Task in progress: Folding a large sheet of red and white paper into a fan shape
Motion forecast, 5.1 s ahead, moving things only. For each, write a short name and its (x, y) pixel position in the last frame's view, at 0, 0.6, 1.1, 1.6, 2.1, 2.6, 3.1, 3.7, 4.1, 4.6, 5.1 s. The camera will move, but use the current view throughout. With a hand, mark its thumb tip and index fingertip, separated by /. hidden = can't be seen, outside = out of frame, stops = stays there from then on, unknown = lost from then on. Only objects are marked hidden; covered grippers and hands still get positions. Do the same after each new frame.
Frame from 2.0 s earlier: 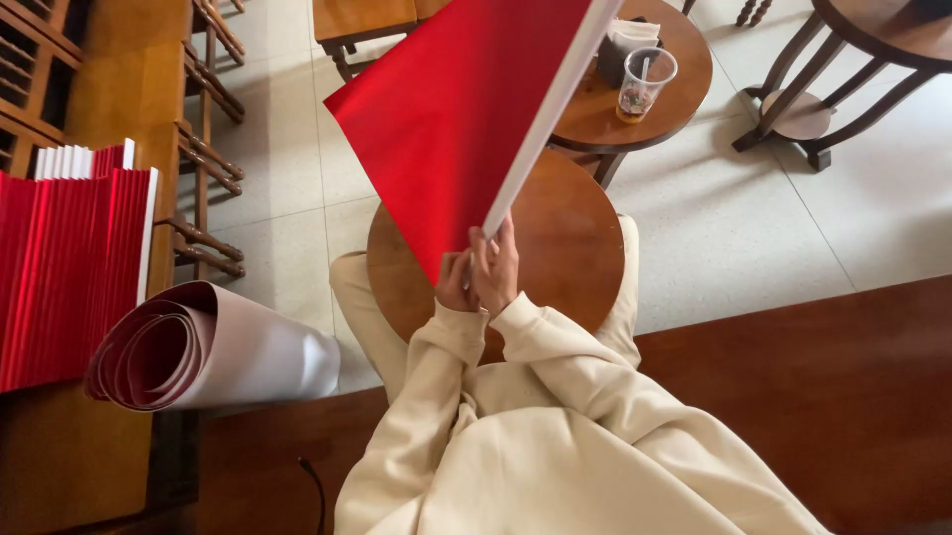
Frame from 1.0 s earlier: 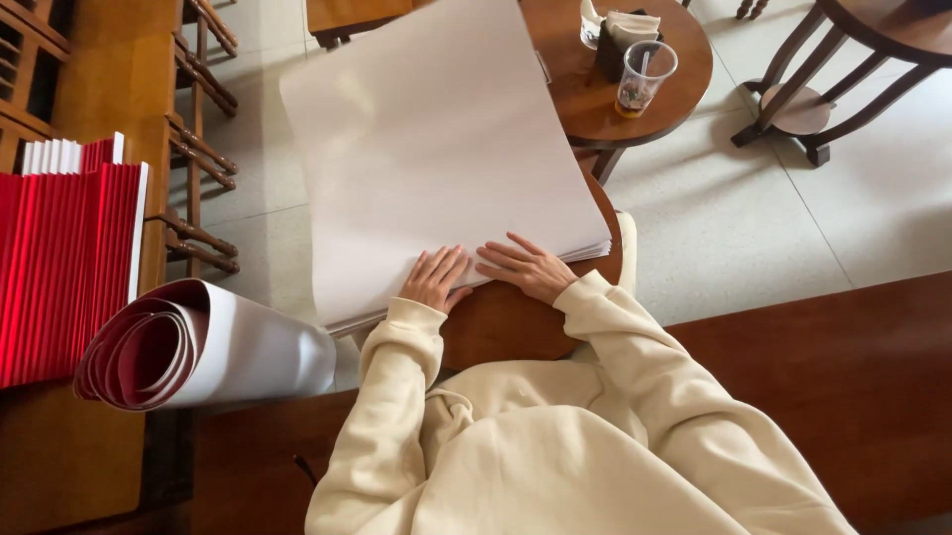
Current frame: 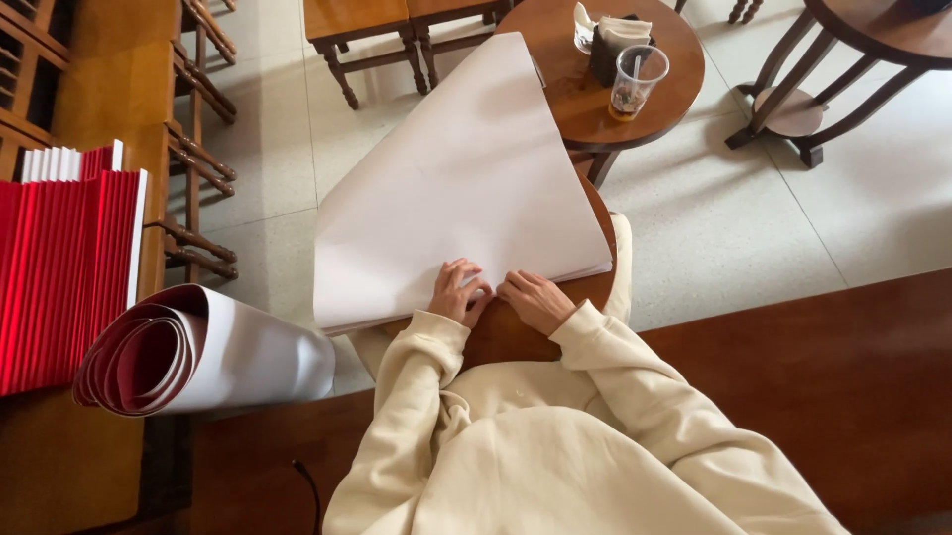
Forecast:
large red and white paper sheet: (461, 193) (465, 196) (464, 197) (467, 194) (467, 194) (466, 195) (492, 184) (491, 178) (491, 175) (490, 176) (500, 172)
left hand: (494, 297)/(486, 292) (491, 301)/(487, 296) (494, 300)/(485, 297) (495, 301)/(485, 298) (495, 300)/(485, 299) (493, 297)/(483, 297) (527, 290)/(521, 283) (518, 285)/(529, 282) (485, 290)/(493, 289) (430, 305)/(439, 299) (417, 308)/(415, 302)
right hand: (502, 293)/(505, 293) (517, 289)/(502, 292) (564, 282)/(546, 284) (596, 272)/(580, 277) (618, 266)/(603, 272) (641, 244)/(636, 247) (533, 278)/(527, 260) (540, 273)/(525, 251) (540, 274)/(524, 251) (540, 274)/(525, 251) (552, 270)/(535, 246)

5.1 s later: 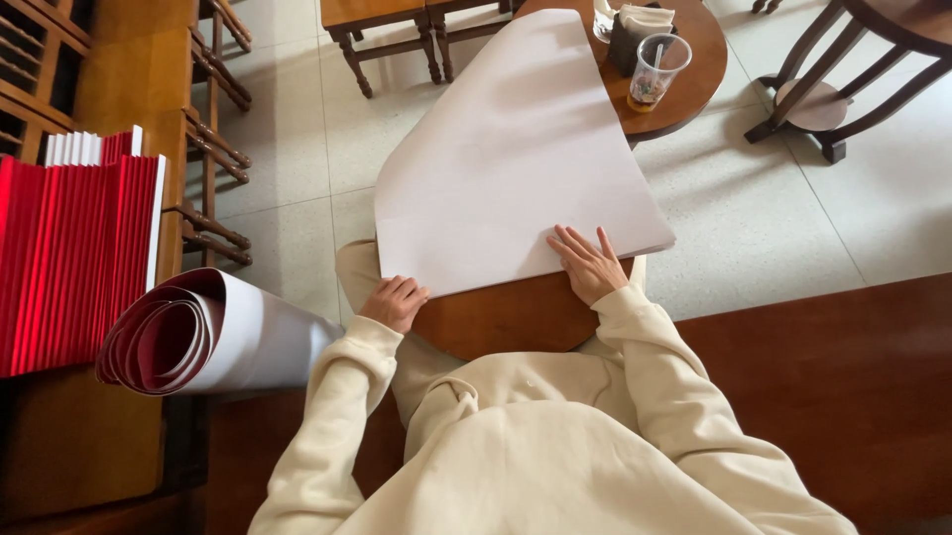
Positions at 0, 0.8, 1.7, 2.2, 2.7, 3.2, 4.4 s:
large red and white paper sheet: (513, 163) (511, 159) (508, 166) (512, 163) (508, 168) (506, 164) (474, 185)
left hand: (427, 299)/(426, 292) (393, 304)/(390, 299) (491, 236)/(487, 228) (454, 247)/(443, 240) (459, 251)/(450, 239) (457, 253)/(441, 233) (445, 260)/(423, 242)
right hand: (564, 263)/(547, 238) (502, 272)/(498, 243) (506, 275)/(499, 248) (531, 262)/(517, 266) (472, 211)/(465, 237) (529, 212)/(528, 213) (462, 238)/(463, 218)

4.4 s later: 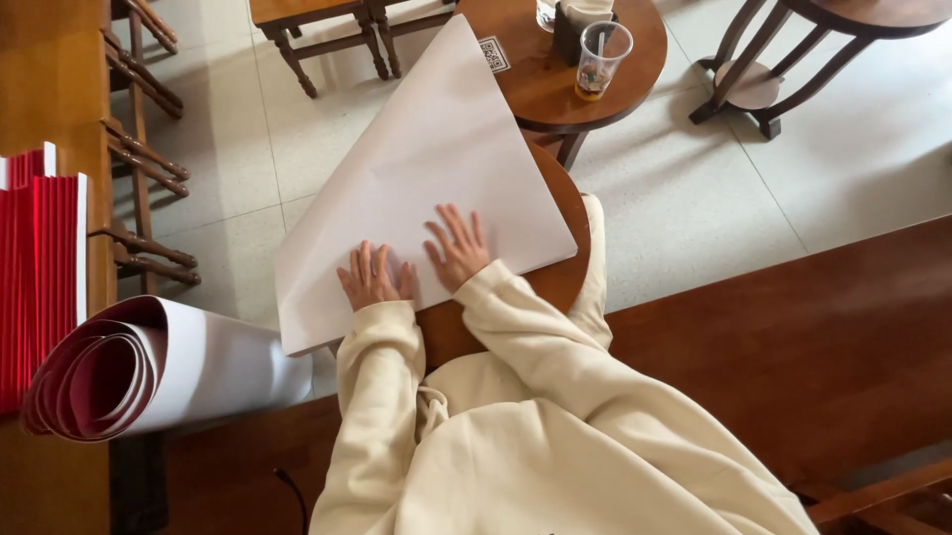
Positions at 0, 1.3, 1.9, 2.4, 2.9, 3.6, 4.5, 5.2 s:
large red and white paper sheet: (431, 186) (428, 184) (431, 183) (429, 186) (425, 187) (425, 184) (453, 168) (462, 169)
left hand: (410, 265)/(385, 248) (430, 268)/(397, 245) (461, 298)/(452, 290) (467, 293)/(455, 292) (465, 282)/(453, 284) (463, 267)/(444, 235) (510, 262)/(488, 224) (445, 268)/(432, 278)
right hand: (424, 241)/(424, 221) (522, 223)/(526, 202) (510, 288)/(510, 276) (506, 281)/(511, 274) (501, 274)/(510, 266) (491, 259)/(489, 238) (511, 255)/(488, 231) (498, 255)/(462, 235)

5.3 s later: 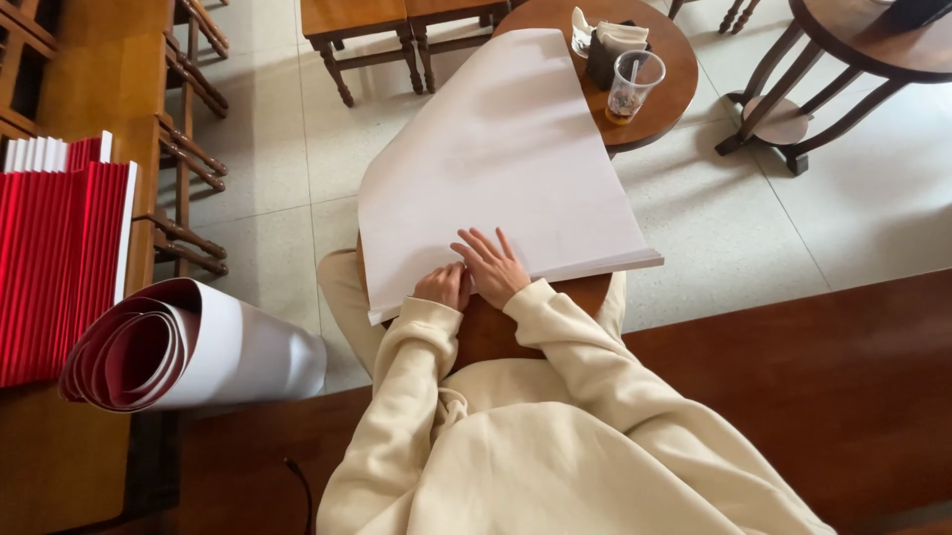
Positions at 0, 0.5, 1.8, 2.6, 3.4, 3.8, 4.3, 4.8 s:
large red and white paper sheet: (497, 181) (494, 178) (465, 142) (450, 176) stops
left hand: (470, 280)/(462, 277) (425, 265)/(417, 255) (479, 256)/(466, 240) (459, 254)/(445, 272) (456, 262)/(440, 239) (460, 263)/(442, 239) stops
right hand: (469, 263)/(450, 246) (459, 262)/(455, 238) (490, 203)/(511, 176) (495, 263)/(464, 261) (478, 294)/(465, 276) (536, 218)/(547, 260) (439, 240)/(441, 237) (557, 214)/(561, 198)

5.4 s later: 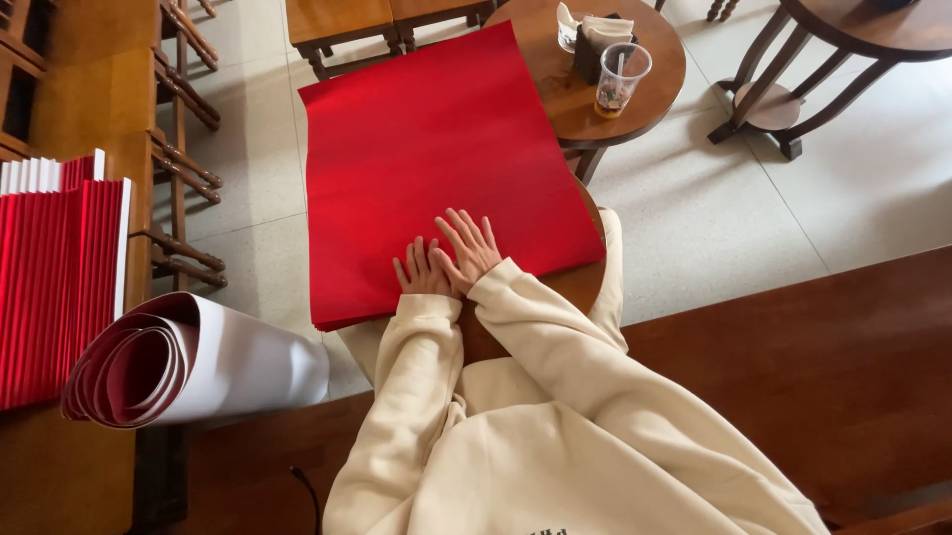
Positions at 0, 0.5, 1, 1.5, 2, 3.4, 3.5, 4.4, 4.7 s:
large red and white paper sheet: (442, 175) (438, 173) (440, 176) (445, 173) (441, 174) (470, 160) (469, 158) (471, 159) (473, 165)
left hand: (457, 266)/(433, 241) (463, 262)/(435, 242) (459, 262)/(433, 241) (461, 263)/(436, 242) (463, 262)/(435, 242) (511, 208)/(497, 230) (524, 215)/(511, 234) (421, 250)/(396, 237) (494, 243)/(476, 226)
right hand: (432, 253)/(435, 218) (558, 205)/(570, 182) (462, 240)/(475, 208) (480, 240)/(487, 211) (533, 224)/(548, 197) (516, 251)/(524, 214) (523, 251)/(526, 214) (521, 244)/(524, 216) (525, 241)/(527, 215)

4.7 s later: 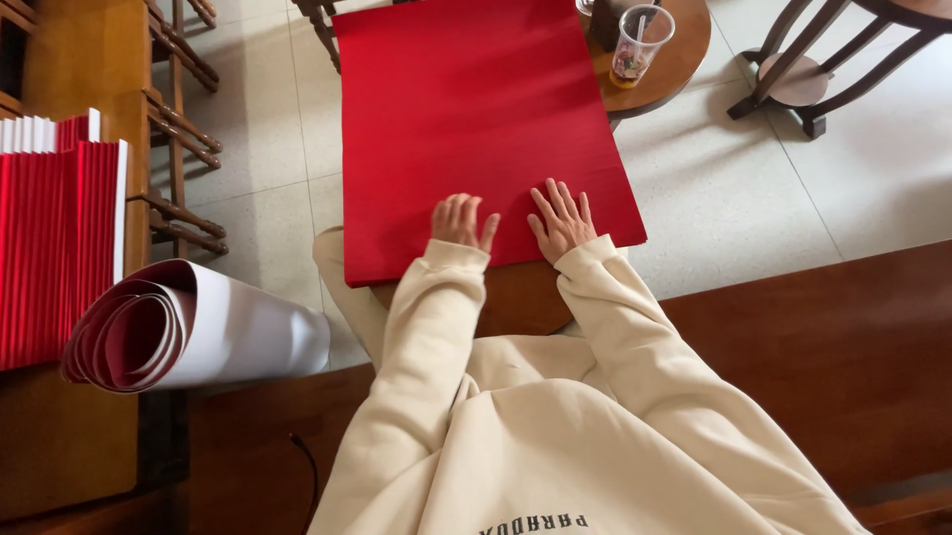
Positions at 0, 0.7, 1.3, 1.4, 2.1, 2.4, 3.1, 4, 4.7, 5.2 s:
large red and white paper sheet: (478, 134) (476, 132) (469, 138) (470, 135) (445, 137) (450, 136) stops
left hand: (496, 218)/(478, 199) (406, 229)/(383, 218) (426, 240)/(389, 225) (419, 238)/(389, 221) (366, 237)/(360, 240) (405, 226)/(390, 216) (387, 231)/(379, 227) (422, 247)/(414, 223) (441, 249)/(414, 226) (459, 246)/(445, 223)
right hand: (529, 217)/(532, 189) (527, 215)/(531, 191) (474, 226)/(479, 200) (473, 228)/(476, 201) (453, 227)/(456, 204) (458, 228)/(461, 204) (463, 234)/(466, 206) (493, 212)/(494, 196) (482, 216)/(496, 187) (479, 211)/(478, 191)

